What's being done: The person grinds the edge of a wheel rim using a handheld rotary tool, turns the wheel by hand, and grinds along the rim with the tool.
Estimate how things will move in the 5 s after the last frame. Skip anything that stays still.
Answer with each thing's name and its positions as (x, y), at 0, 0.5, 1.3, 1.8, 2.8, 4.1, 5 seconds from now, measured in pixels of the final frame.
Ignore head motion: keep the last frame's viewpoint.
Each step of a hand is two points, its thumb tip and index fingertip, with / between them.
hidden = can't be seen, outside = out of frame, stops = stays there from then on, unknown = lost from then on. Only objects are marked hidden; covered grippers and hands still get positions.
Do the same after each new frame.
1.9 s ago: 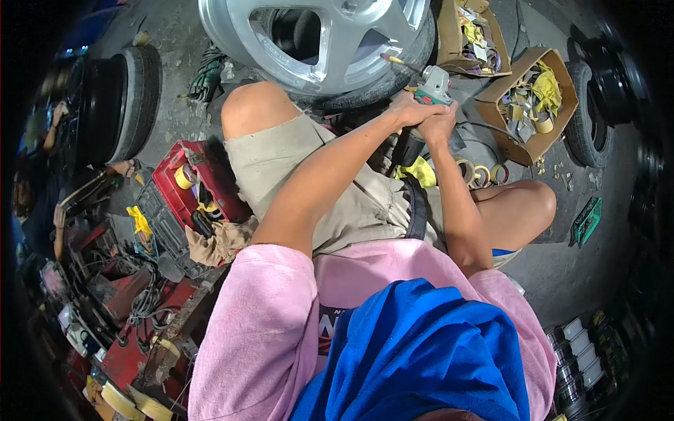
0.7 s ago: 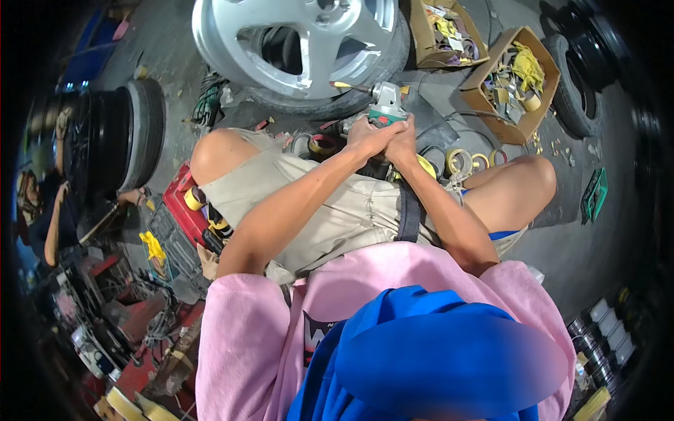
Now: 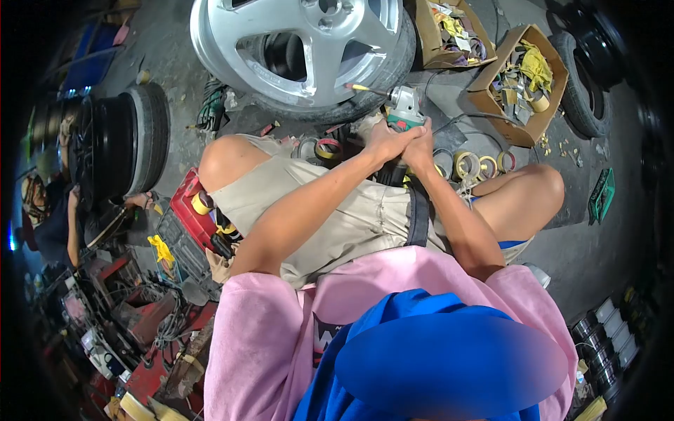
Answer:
green and silver angle grinder: (403, 122) (411, 116) (414, 108) (414, 107) (416, 109) (422, 96) (412, 107)
left hand: (423, 132)/(399, 124) (428, 127)/(403, 123) (432, 123)/(416, 117) (431, 120)/(409, 118) (432, 123)/(411, 123) (438, 105)/(420, 105) (427, 119)/(406, 115)
right hand: (390, 130)/(421, 118) (394, 122)/(427, 113) (401, 118)/(433, 105) (407, 116)/(431, 105) (402, 117)/(436, 109) (419, 103)/(441, 93) (406, 115)/(430, 106)

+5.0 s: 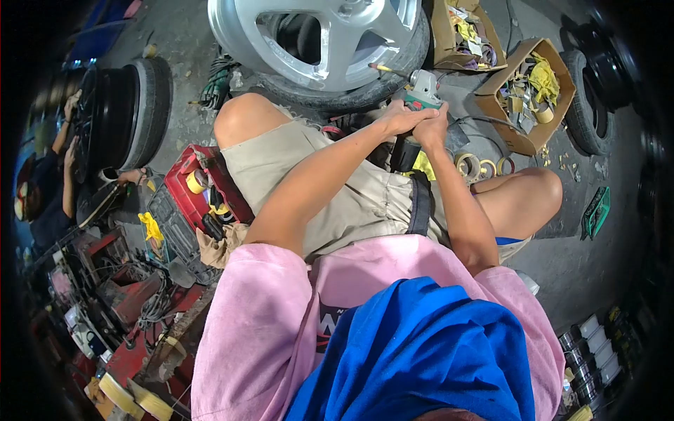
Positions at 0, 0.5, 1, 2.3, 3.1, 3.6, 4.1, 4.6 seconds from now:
green and silver angle grinder: (421, 102) (406, 109) (408, 108) (405, 106) (410, 105) (403, 107) (406, 107) (421, 101)
left hand: (435, 115)/(414, 110) (425, 124)/(403, 119) (428, 122)/(402, 117) (426, 119)/(392, 117) (427, 120)/(399, 121) (422, 119)/(395, 116) (426, 119)/(403, 118) (432, 113)/(414, 112)
right hand: (414, 109)/(438, 103) (397, 120)/(423, 106) (398, 116)/(427, 103) (390, 115)/(403, 105) (393, 111)/(417, 107) (390, 114)/(413, 104) (394, 111)/(418, 102) (409, 105)/(434, 102)

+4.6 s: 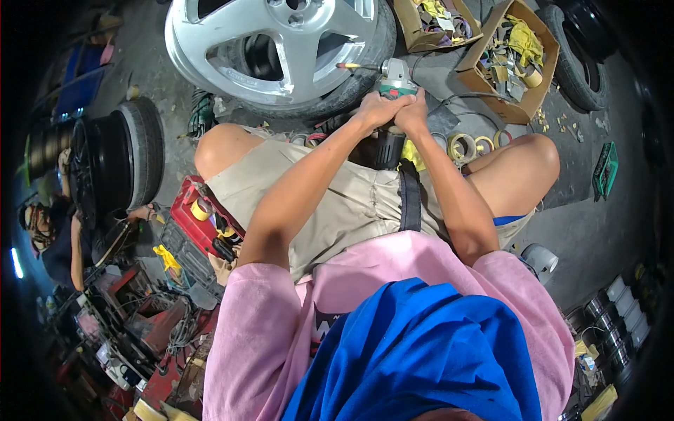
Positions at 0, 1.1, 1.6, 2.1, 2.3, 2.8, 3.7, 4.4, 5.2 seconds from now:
green and silver angle grinder: (397, 91) (402, 80) (402, 75) (403, 72) (401, 73) (404, 72) (403, 68) (403, 75) (400, 79)
left hand: (409, 101)/(392, 103) (416, 90)/(397, 94) (417, 85)/(395, 93) (417, 82)/(397, 88) (415, 83)/(397, 91) (416, 82)/(396, 86) (421, 79)/(406, 86) (421, 81)/(409, 90) (416, 89)/(395, 97)
right hand: (385, 98)/(412, 89) (395, 86)/(423, 79) (387, 84)/(415, 77) (386, 78)/(424, 74) (390, 80)/(426, 73) (389, 78)/(424, 73) (401, 80)/(430, 71) (402, 85)/(426, 73) (399, 88)/(416, 79)

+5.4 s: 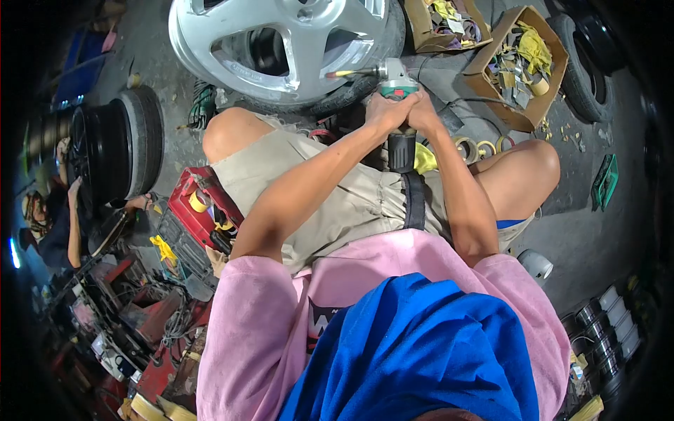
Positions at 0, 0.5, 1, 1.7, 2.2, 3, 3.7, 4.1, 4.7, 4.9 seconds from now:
green and silver angle grinder: (398, 89) (404, 88) (387, 97) (411, 79) (420, 73) (419, 69) (420, 62) (422, 69) (415, 61) (418, 62)
left hand: (420, 99)/(388, 102) (424, 98)/(399, 99) (405, 103)/(378, 107) (428, 89)/(416, 91) (435, 83)/(421, 84) (434, 80)/(421, 81) (436, 73)/(426, 73) (439, 79)/(418, 82) (430, 72)/(421, 71) (433, 71)/(417, 73)
right hand: (386, 101)/(403, 87) (397, 96)/(427, 84) (375, 109)/(380, 97) (409, 89)/(434, 78) (417, 80)/(438, 73) (418, 77)/(437, 69) (409, 69)/(436, 62) (420, 74)/(440, 69) (412, 69)/(432, 58) (415, 68)/(435, 62)

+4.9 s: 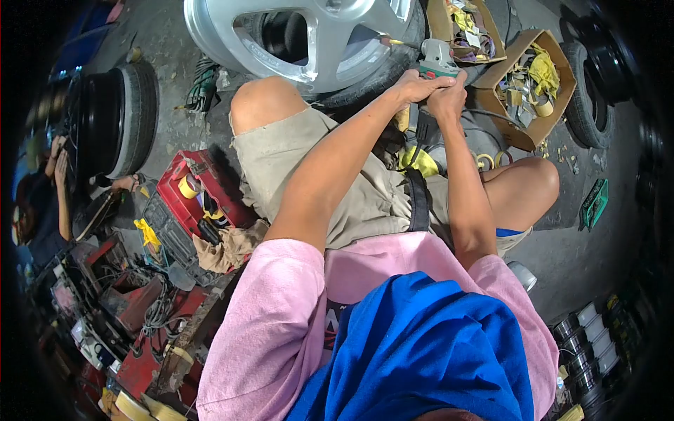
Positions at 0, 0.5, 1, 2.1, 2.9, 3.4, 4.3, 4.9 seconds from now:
left hand: (452, 83)/(432, 81) (452, 79)/(434, 77) (458, 94)/(427, 90) (456, 95)/(432, 92) (457, 91)/(420, 88) (460, 96)/(435, 92) (458, 84)/(432, 81) (459, 79)/(442, 78)
right hand: (433, 77)/(453, 74) (433, 73)/(452, 67) (429, 80)/(454, 81) (429, 85)/(458, 86) (419, 82)/(452, 83) (428, 84)/(459, 86) (435, 76)/(456, 75) (430, 75)/(458, 71)

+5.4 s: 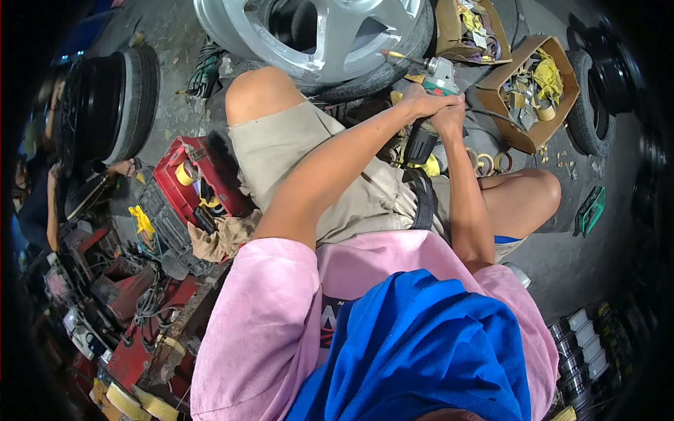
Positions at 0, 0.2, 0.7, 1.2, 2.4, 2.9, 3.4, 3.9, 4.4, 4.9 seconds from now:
green and silver angle grinder: (438, 88) (438, 87) (434, 90) (432, 89) (407, 105) (436, 82) (425, 95) (415, 104) (445, 79) (442, 85)
left hand: (460, 105)/(430, 100) (457, 102)/(436, 99) (455, 104)/(437, 102) (451, 103)/(435, 100) (427, 121)/(400, 118) (441, 98)/(403, 89) (448, 216)/(437, 189) (425, 211)/(414, 194) (414, 175)/(409, 173) (412, 177)/(410, 177)
right hand: (430, 96)/(448, 95) (432, 95)/(451, 92) (434, 97)/(449, 93) (433, 98)/(449, 92) (396, 121)/(403, 131) (414, 84)/(448, 87) (403, 99)/(439, 100) (395, 109)/(425, 104) (424, 81)/(458, 83) (421, 87)/(446, 88)

